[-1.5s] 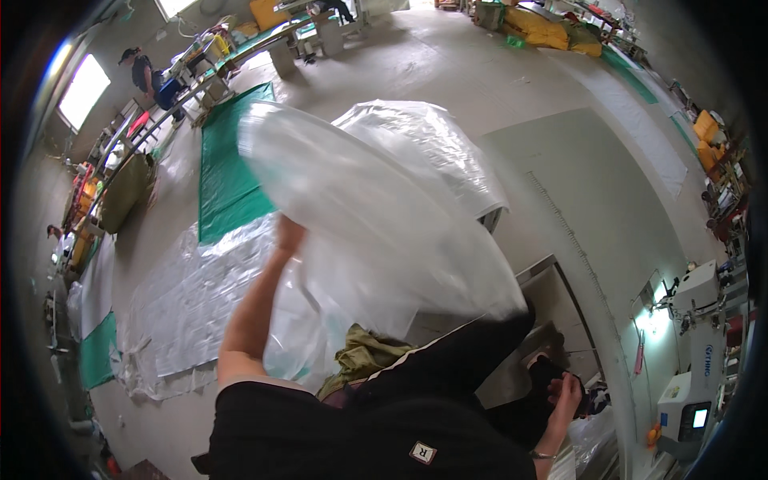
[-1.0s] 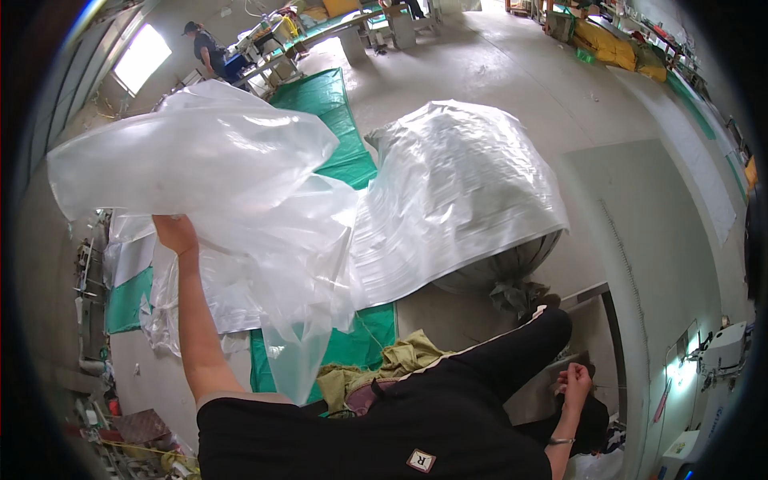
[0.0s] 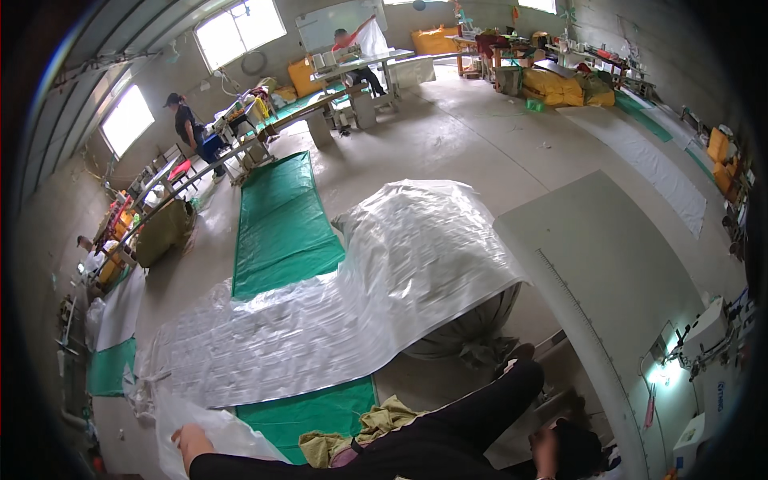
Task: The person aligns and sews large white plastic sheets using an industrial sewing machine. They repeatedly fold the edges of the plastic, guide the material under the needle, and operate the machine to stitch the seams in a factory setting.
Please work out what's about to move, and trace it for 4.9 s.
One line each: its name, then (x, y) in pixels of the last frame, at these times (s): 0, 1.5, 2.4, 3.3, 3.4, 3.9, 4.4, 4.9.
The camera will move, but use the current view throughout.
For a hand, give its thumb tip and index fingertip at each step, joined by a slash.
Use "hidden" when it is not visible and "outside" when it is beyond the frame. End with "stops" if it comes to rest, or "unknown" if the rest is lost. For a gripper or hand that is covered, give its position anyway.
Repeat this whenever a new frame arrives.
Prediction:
translucent plastic bag: (216, 438) hidden (275, 416) (275, 416) (275, 416) (275, 416) (275, 416) hidden
long translucent plastic sheet: (354, 300) (354, 300) (354, 300) (374, 294) (374, 294) (371, 290) (374, 291) (376, 302)
left hand: (202, 442)/(198, 443) (452, 316)/(453, 303) (451, 312)/(452, 308) (440, 314)/(441, 312) (440, 314)/(440, 312) (431, 313)/(428, 311) (430, 316)/(429, 315) (375, 255)/(376, 258)

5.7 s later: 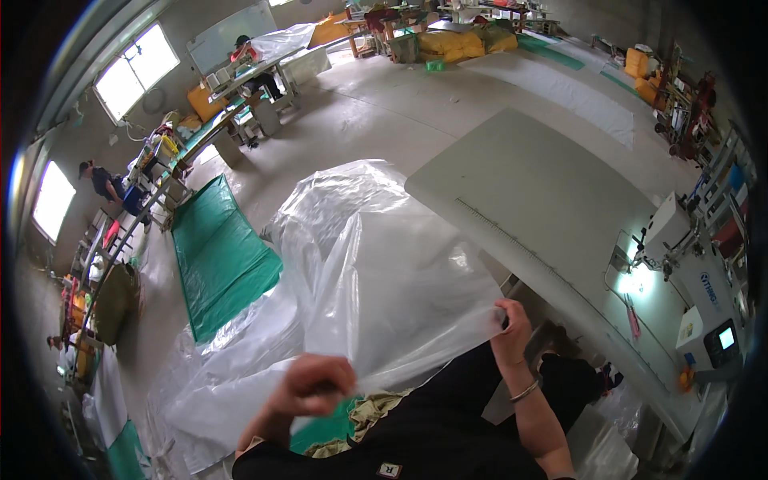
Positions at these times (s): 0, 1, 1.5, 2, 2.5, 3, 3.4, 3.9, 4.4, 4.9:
long translucent plastic sheet: (360, 312) (404, 340) (354, 371) (237, 369) hidden (563, 364) (570, 347) (529, 328) (567, 347) (560, 348)
left hand: (346, 390)/(352, 388) (349, 391)/(370, 375) (214, 372)/(218, 365) (32, 261)/(39, 277) (399, 54)/(402, 55) (409, 183)/(406, 168) (481, 211)/(484, 190) (477, 198)/(472, 178) (477, 192)/(470, 172) (401, 171)/(407, 158)
right hand: (490, 314)/(494, 307) (505, 327)/(495, 321) (504, 307)/(547, 269) (473, 322)/(472, 320) unknown

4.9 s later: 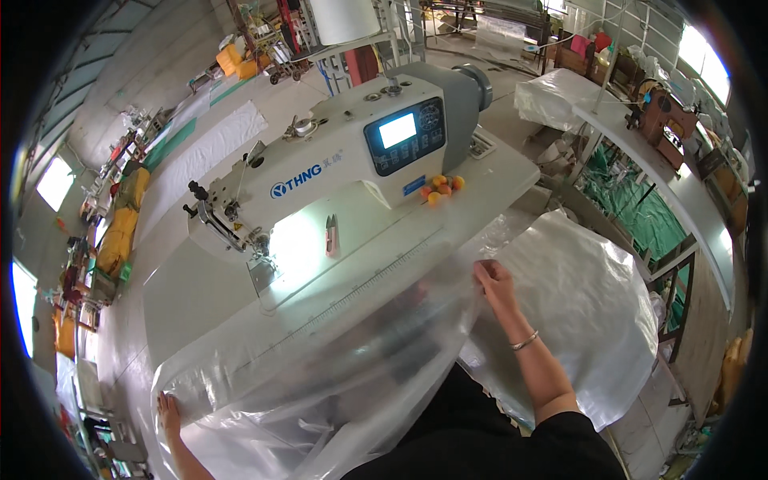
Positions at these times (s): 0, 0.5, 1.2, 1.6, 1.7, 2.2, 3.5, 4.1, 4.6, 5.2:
long translucent plastic sheet: (318, 378) (329, 373) (317, 361) (327, 362) (329, 362) (338, 362) stops
round translucent plastic sheet: (570, 312) (570, 312) (556, 320) (554, 319) (555, 318) (557, 318) (558, 320) (559, 317) (574, 312) (582, 319)
left hand: (176, 404)/(167, 393) (269, 368)/(253, 336) (259, 333)/(248, 309) (278, 334)/(265, 304) (280, 333)/(267, 303) (329, 326)/(313, 286) (418, 357)/(423, 316) (493, 345)/(500, 311) (513, 299)/(492, 271) (520, 360)/(531, 340)
right hand: (480, 265)/(480, 264) (492, 397)/(482, 398) (487, 315)/(491, 308) (480, 312)/(483, 307) (479, 310)/(482, 306) (521, 302)/(521, 302) (489, 314)/(492, 312) (490, 318)/(490, 318) (544, 313)/(544, 313) (523, 315)/(529, 322)

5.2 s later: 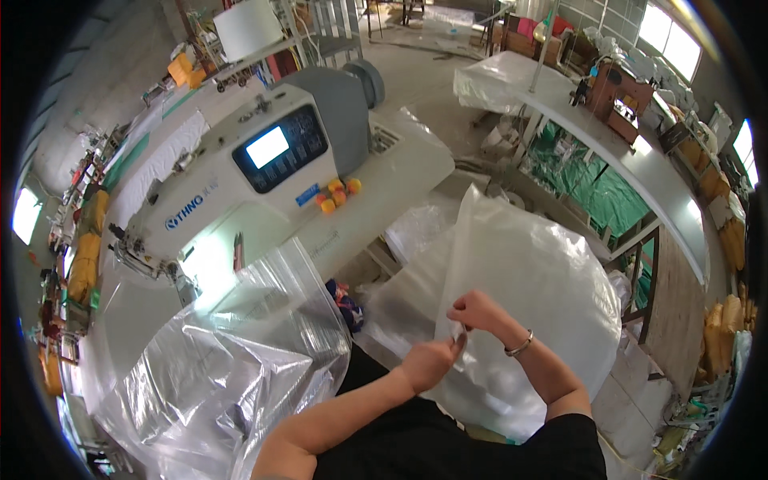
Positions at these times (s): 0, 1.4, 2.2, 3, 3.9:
round translucent plastic sheet: (522, 312) (519, 308) (442, 289) (446, 291) (438, 276)
left hand: (448, 362)/(458, 340) (445, 348)/(439, 340) (446, 331)/(447, 326) (451, 331)/(449, 331) (388, 293)/(382, 293)
right hand: (448, 314)/(458, 320) (439, 339)/(441, 346) (437, 327)/(440, 334) (444, 320)/(447, 327) (471, 289)/(471, 297)

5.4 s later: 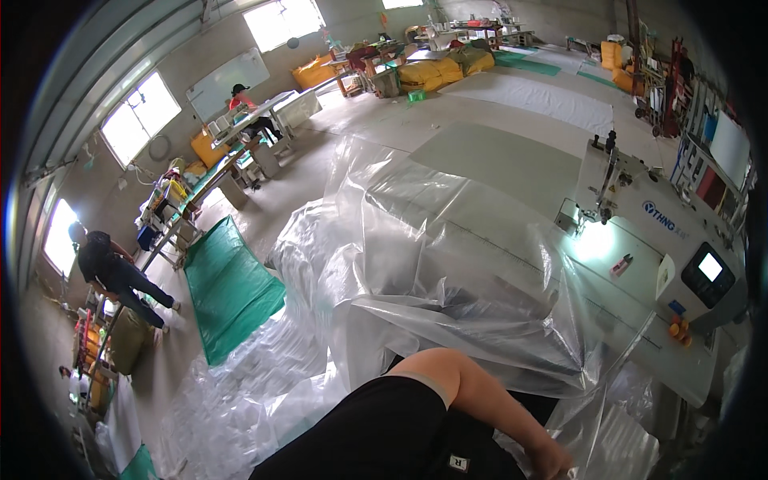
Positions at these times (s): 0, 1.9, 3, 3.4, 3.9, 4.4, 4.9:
round translucent plastic sheet: (600, 444) (257, 69) (423, 242) (458, 263) (492, 347) (495, 322) (504, 319)
left hand: outside (233, 192)/(227, 173) (342, 316)/(338, 297) (438, 341)/(468, 327) (407, 299)/(410, 274) (401, 222)/(404, 226) (398, 217)/(396, 220)

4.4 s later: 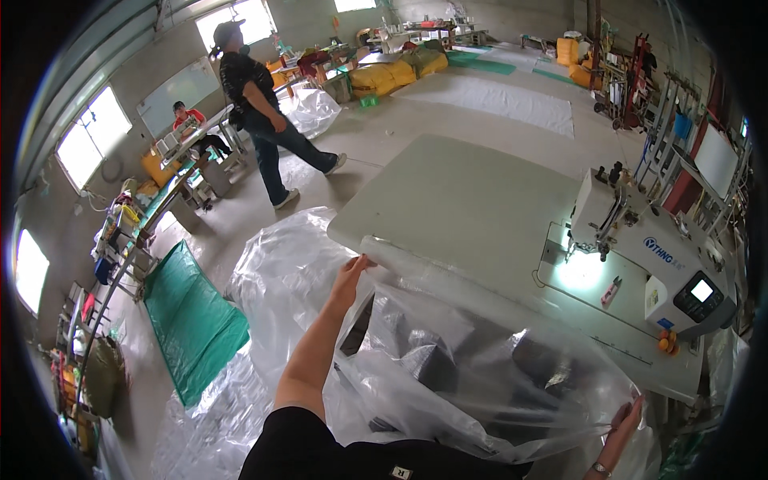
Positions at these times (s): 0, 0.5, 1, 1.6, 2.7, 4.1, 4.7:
round translucent plastic sheet: (480, 360) (491, 359) (498, 376) (503, 372) (491, 354) (505, 370) (495, 359)
left hand: (365, 259)/(368, 260) (361, 253)/(358, 256) (348, 256)/(358, 247) (343, 245)/(350, 232) (357, 247)/(362, 237) (338, 246)/(345, 232) (356, 249)/(362, 236)
right hand: (644, 396)/(636, 394) (663, 402)/(659, 398) (638, 397)/(636, 400) (634, 387)/(626, 394) (645, 381)/(639, 395) (639, 380)/(628, 396) (646, 382)/(638, 398)

